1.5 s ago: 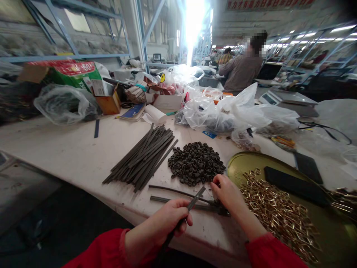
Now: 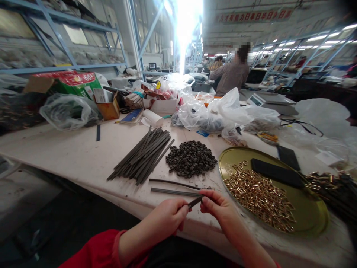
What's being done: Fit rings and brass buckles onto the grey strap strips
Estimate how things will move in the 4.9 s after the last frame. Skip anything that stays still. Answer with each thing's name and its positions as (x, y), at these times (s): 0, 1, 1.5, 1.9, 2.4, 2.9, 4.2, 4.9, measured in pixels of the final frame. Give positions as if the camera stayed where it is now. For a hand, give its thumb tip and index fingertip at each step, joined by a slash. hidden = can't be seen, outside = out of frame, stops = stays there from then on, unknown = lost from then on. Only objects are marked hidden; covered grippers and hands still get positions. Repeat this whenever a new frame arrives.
grey strap strip: (193, 203) (200, 205) (200, 207) (189, 205) (188, 199) (188, 196) (195, 208) (201, 204)
small dark keeper ring: (201, 198) (194, 204) (192, 211) hidden hidden hidden hidden hidden
brass buckle: hidden hidden (240, 181) (200, 209) (196, 206) (197, 198) (200, 208) (197, 208)
left hand: (187, 209)/(191, 217) (197, 204)/(197, 205) (193, 215)/(197, 217) (199, 211)/(194, 218) (195, 208)/(192, 208) (199, 203)/(195, 208) (197, 211)/(195, 217) (201, 210)/(195, 212)
right hand: (202, 198)/(199, 193) (215, 197)/(214, 191) (242, 185)/(237, 183) (203, 208)/(200, 204) (194, 212)/(193, 202) (198, 201)/(197, 197) (208, 209)/(205, 201) (200, 206)/(197, 210)

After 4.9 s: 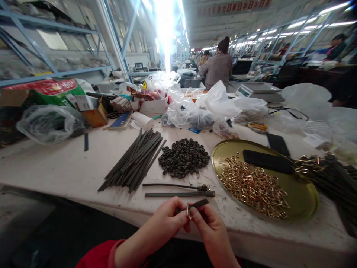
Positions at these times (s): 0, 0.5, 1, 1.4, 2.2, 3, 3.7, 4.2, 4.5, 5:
grey strap strip: (192, 207) (183, 220) (184, 240) (186, 231) (183, 233) (186, 224) (194, 223) (198, 234) (196, 233) (194, 232)
brass buckle: (189, 211) (187, 230) (191, 240) (193, 230) (194, 232) (193, 220) (197, 221) (198, 232) (205, 242) (204, 235)
left hand: (192, 214)/(186, 217) (188, 223)/(183, 225) (188, 242)/(188, 245) (192, 233)/(192, 240) (189, 234)/(195, 227) (191, 230)/(189, 198) (191, 225)/(193, 195) unknown
right hand: (191, 209)/(189, 213) (189, 232)/(186, 230) (196, 248)/(200, 257) (197, 232)/(198, 234) (200, 233)/(191, 223) (200, 222)/(196, 210) (203, 230)/(199, 225) (202, 244)/(199, 225) (200, 244)/(198, 236) (194, 231)/(197, 232)

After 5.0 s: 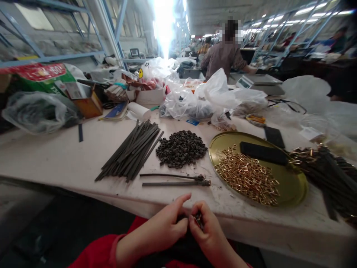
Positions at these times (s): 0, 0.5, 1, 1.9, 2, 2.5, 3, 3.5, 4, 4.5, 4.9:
grey strap strip: (189, 217) (183, 214) (183, 226) (164, 187) (166, 183) (170, 179) stops
small dark keeper ring: hidden (186, 213) (187, 226) (195, 185) (198, 184) hidden hidden hidden hidden hidden hidden
brass buckle: (199, 220) (200, 210) (199, 226) (203, 187) (206, 185) hidden hidden hidden hidden (206, 180) (206, 180)
grey strap strip: hidden hidden hidden hidden hidden (150, 147) (153, 176) (167, 194) (178, 188) (181, 195) (182, 207)
small dark keeper ring: hidden hidden hidden hidden hidden hidden hidden (194, 163) (191, 176) (192, 186) (194, 196)
left hand: (188, 222)/(191, 196) (189, 216)/(188, 215) (187, 230)/(188, 226) (191, 192)/(190, 191) (193, 189)/(192, 187) (155, 147)/(153, 146) (156, 167)/(162, 165) (169, 194)/(173, 190) (176, 192)/(178, 193) (175, 199)/(173, 203) (179, 216)/(185, 215)
right hand: (189, 216)/(192, 217) (193, 203)/(191, 211) (193, 223)/(190, 226) (207, 189)/(204, 187) (203, 187)/(204, 177) (195, 182)/(195, 170) (202, 169)/(198, 165) (195, 163)/(195, 166) (193, 176)/(192, 173) (194, 187)/(195, 182) (196, 198)/(197, 191)

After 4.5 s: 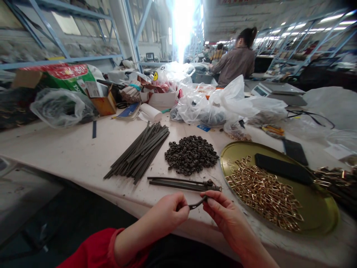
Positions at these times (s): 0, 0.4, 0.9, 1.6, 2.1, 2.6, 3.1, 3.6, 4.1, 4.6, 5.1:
grey strap strip: (192, 207) (194, 220) (195, 219) (195, 218) (191, 215) (198, 211) (206, 229) (201, 200) (206, 204) (203, 206) (196, 202)
small dark keeper ring: (205, 198) (208, 210) (209, 213) (203, 212) (207, 206) (214, 207) (212, 224) hidden hidden hidden hidden
brass buckle: hidden hidden hidden hidden hidden hidden hidden hidden hidden (236, 182) (205, 208)
left hand: (186, 210)/(184, 215) (192, 232)/(197, 230) (193, 223)/(194, 231) (191, 224)/(200, 210) (193, 221)/(200, 210) (194, 218)/(194, 230) (204, 229)/(202, 224) (199, 205)/(197, 216) (204, 208)/(203, 220) (205, 210)/(205, 221) (203, 209)/(201, 215)
right hand: (208, 199)/(208, 194) (211, 213)/(210, 204) (214, 214)/(212, 206) (206, 210)/(207, 202) (209, 204)/(209, 200) (219, 207)/(218, 201) (213, 227)/(214, 210) (237, 181)/(233, 177) (239, 175)/(232, 172) (238, 185)/(238, 186) (207, 205)/(205, 211)

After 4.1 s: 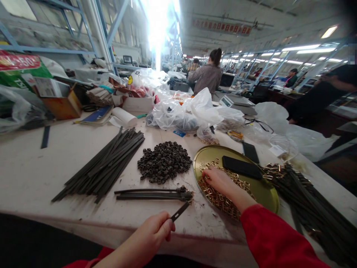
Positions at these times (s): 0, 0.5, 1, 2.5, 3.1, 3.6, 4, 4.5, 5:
grey strap strip: (176, 216) (171, 219) (162, 217) (164, 225) (162, 233) (162, 242) (157, 251) (158, 254) (161, 246)
brass buckle: hidden (204, 187) (170, 223) (174, 227) (167, 232) (165, 244) (165, 252) (163, 258) (169, 247)
left hand: (173, 220)/(172, 234) (171, 224)/(172, 236) (169, 224)/(168, 230) (169, 230)/(167, 240) (165, 237)/(164, 247) (165, 248)/(161, 257) (163, 255)/(155, 265) (164, 258)/(163, 261) (166, 247)/(168, 254)
right hand: (209, 179)/(204, 177) (205, 190)/(205, 192) (171, 220)/(171, 226) (171, 233)/(174, 220) (170, 235)/(169, 224) (167, 239)/(168, 238) outside/(167, 247) outside/(172, 262) (177, 247)/(173, 257)

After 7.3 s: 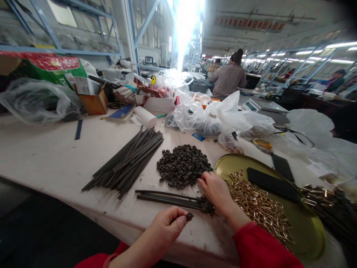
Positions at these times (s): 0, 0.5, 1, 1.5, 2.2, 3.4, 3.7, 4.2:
grey strap strip: (180, 220) (180, 221) (187, 224) (192, 227) (186, 264) outside outside outside
brass buckle: (189, 217) (188, 217) (193, 223) (198, 230) (201, 257) outside outside outside
small dark keeper ring: (199, 181) (205, 185) (199, 222) (193, 226) hidden outside outside outside
left hand: (189, 217)/(188, 223) (187, 218)/(189, 222) (193, 224)/(196, 228) (190, 235)/(195, 210) (191, 252)/(183, 212) outside outside outside
right hand: (202, 178)/(202, 181) (206, 189)/(204, 186) (203, 229)/(198, 214) (208, 233)/(196, 225) (197, 266)/(187, 245) outside outside outside

